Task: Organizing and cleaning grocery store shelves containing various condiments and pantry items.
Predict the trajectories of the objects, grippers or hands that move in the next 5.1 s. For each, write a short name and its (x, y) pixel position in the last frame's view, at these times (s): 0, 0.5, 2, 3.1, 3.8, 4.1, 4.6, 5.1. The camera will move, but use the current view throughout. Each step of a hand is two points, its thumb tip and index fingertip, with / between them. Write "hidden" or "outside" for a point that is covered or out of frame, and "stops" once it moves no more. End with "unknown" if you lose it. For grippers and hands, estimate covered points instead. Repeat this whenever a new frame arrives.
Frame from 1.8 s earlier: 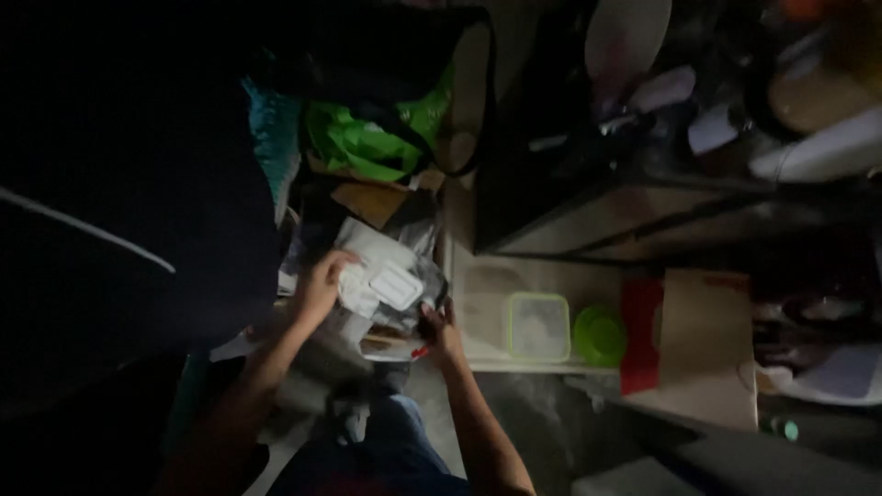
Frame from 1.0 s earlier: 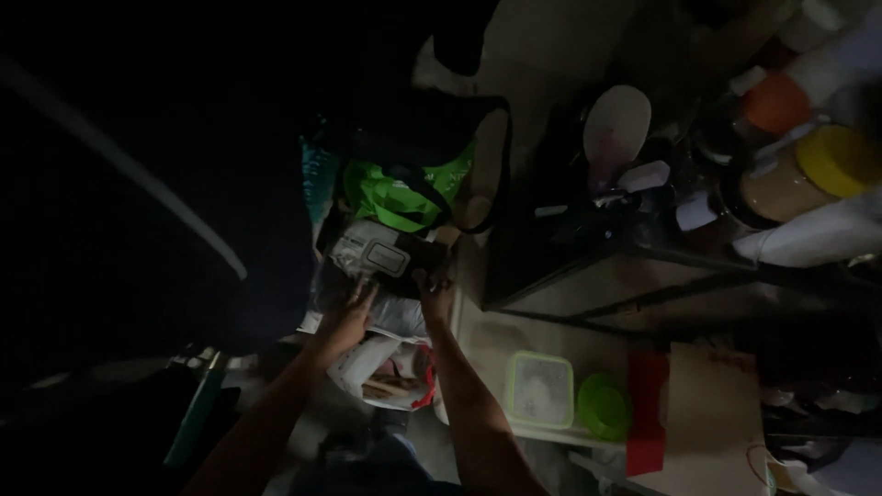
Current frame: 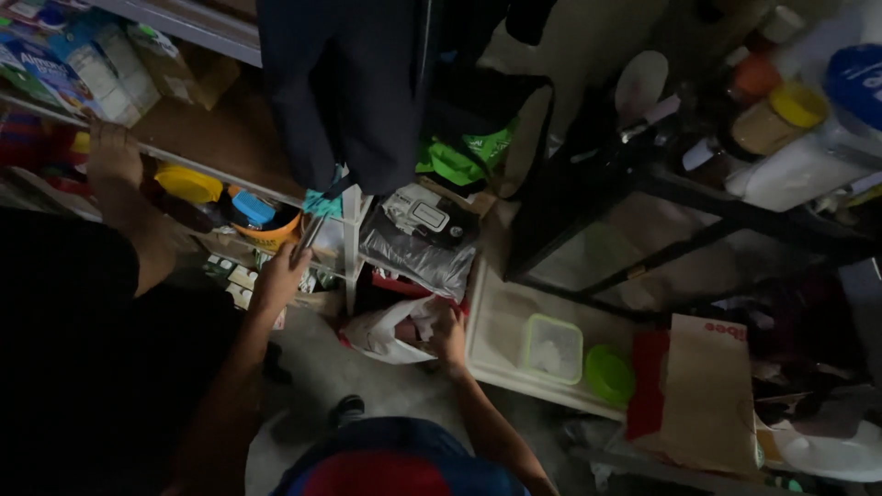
teal microfiber duster: (325, 200) (304, 261) (448, 282) (383, 207) (438, 298) (391, 323) (335, 251) (305, 214)
left hand: (310, 251)/(303, 243) (291, 356)/(288, 363) (425, 333)/(429, 316) (332, 295)/(337, 292) (418, 318)/(420, 304) (421, 368)/(411, 347) (344, 251)/(334, 244) (303, 232)/(287, 234)
right hand: (431, 329)/(435, 304) (364, 347)/(357, 329) (511, 361)/(502, 344) (425, 206)/(424, 195) (476, 378)/(474, 367) (453, 403)/(451, 403) (356, 380)/(359, 323) (327, 318)/(329, 277)

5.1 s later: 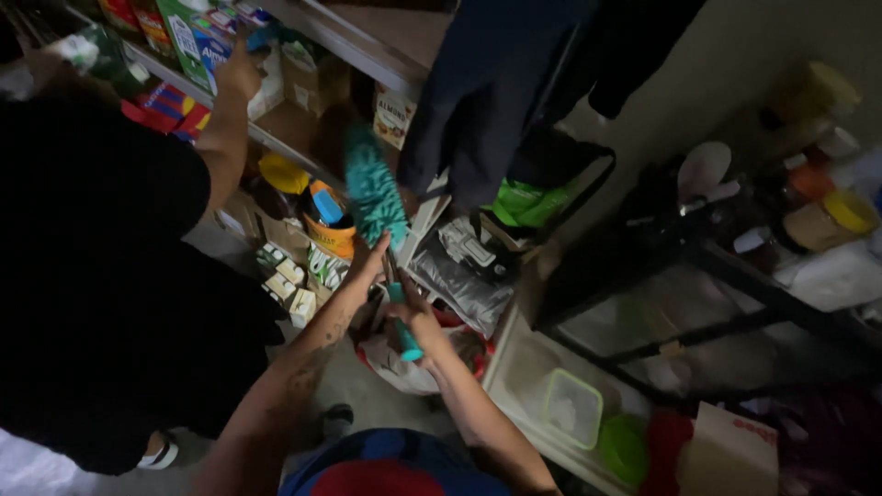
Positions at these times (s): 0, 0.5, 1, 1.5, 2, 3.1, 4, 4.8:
teal microfiber duster: (382, 220) (386, 233) (382, 243) (378, 232) (377, 222) (400, 233) (432, 110) (443, 45)
left hand: (387, 232)/(367, 233) (375, 236)/(363, 226) (368, 222)/(371, 215) (378, 239)/(362, 232) (378, 253)/(368, 253) (421, 314)/(412, 295) (408, 72)/(438, 75) (421, 19)/(398, 1)
right hand: (397, 308)/(403, 275) (401, 326)/(396, 296) (433, 324)/(408, 270) (430, 318)/(420, 300) (432, 329)/(423, 297) (398, 381)/(401, 346) (415, 356)/(449, 300) (487, 113)/(538, 95)

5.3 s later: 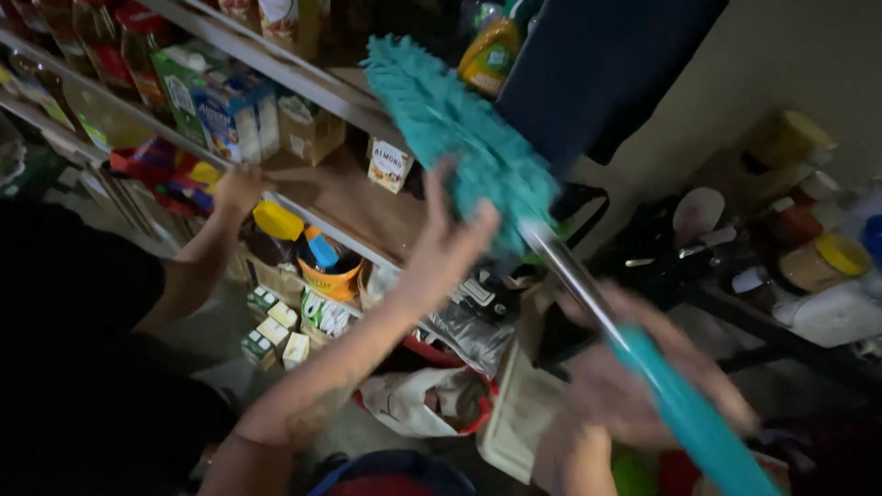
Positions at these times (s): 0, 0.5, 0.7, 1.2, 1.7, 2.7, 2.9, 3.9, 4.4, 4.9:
teal microfiber duster: (510, 200) (555, 407) (502, 375) (480, 362) (513, 375) (462, 351) (453, 321) (464, 280) (455, 307) (471, 352)
left hand: (489, 213)/(458, 157) (551, 419)/(547, 379) (521, 378)/(498, 357) (501, 416)/(483, 385) (487, 423)/(480, 385) (466, 343)/(456, 341) (454, 295)/(439, 306) (451, 279)/(426, 268) (453, 304)/(435, 288) (490, 364)/(482, 345)

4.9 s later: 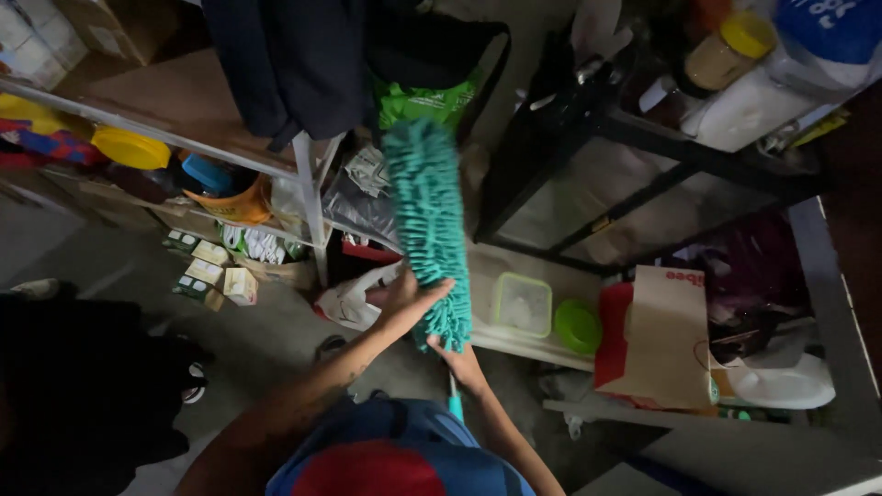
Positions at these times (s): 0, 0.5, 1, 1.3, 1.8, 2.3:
teal microfiber duster: (434, 262) (373, 248) (278, 262) (282, 223) (386, 80) (405, 62)
left hand: (448, 284)/(439, 260) (374, 275)/(375, 261) (271, 295)/(277, 293) (278, 201)/(268, 209) (308, 213)/(291, 192) (316, 214)/(302, 190)
right hand: (433, 338)/(433, 323) (413, 346)/(412, 316) (443, 309)/(432, 302) (444, 301)/(434, 289) (440, 296)/(435, 292) (436, 187)/(431, 173)

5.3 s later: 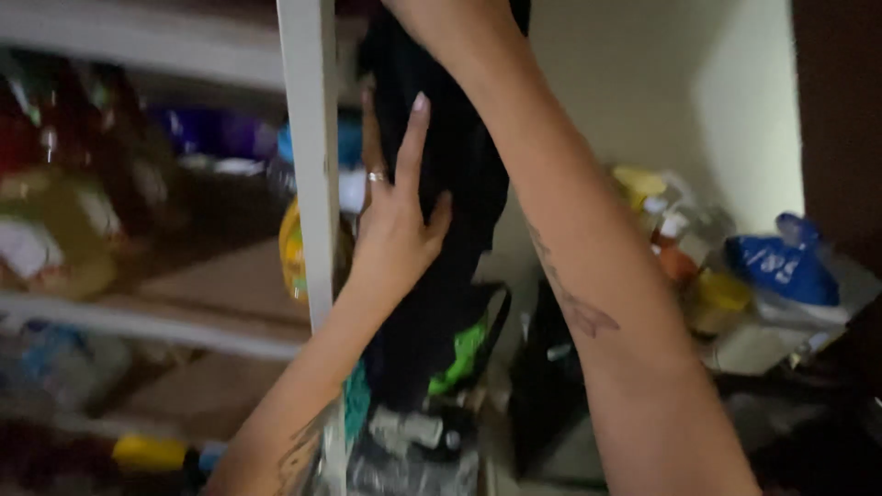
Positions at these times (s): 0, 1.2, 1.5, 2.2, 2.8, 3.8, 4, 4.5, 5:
honey mustard bottle with green cap: (294, 248) (328, 253) (329, 250) (327, 270) (327, 270) (327, 270) (327, 270) (323, 272) (351, 230)
dark navy jacket: (441, 152) (473, 194) stops
left hand: (442, 202)/(418, 104) (331, 224)/(309, 204) (330, 218)/(306, 204) (258, 190)/(265, 177) (315, 167)/(286, 148) (318, 167)/(274, 169) (349, 197)/(294, 154) (328, 300)/(330, 235) (356, 247)/(348, 191)
right hand: (404, 11)/(419, 2) (369, 246)/(375, 194) (358, 236)/(356, 195) (394, 176)/(405, 139) (379, 189)/(393, 128) (365, 171)/(367, 139) (368, 172)/(364, 138) (383, 254)/(371, 217) (381, 237)/(389, 203)

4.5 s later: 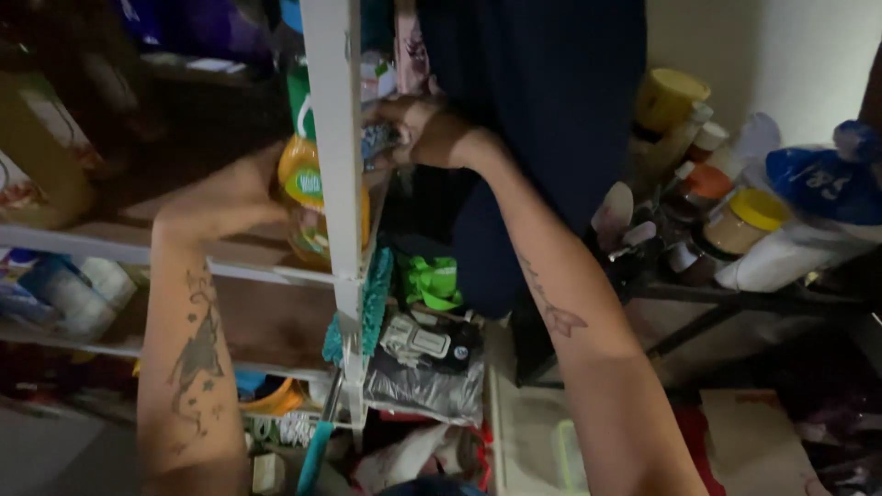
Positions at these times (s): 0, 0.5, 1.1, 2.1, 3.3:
teal microfiber duster: (358, 320) (358, 320) (358, 320) (364, 341) (333, 393)
honey mustard bottle with green cap: (309, 186) (338, 134) (327, 126) (372, 191) (372, 191)
left hand: (317, 220)/(314, 142) (344, 155)/(332, 84) (328, 150)/(300, 82) (346, 449)/(314, 416) outside
right hand: (377, 167)/(361, 120) (372, 143)/(382, 101) (369, 127)/(385, 89) (413, 312)/(415, 257) outside/(375, 483)

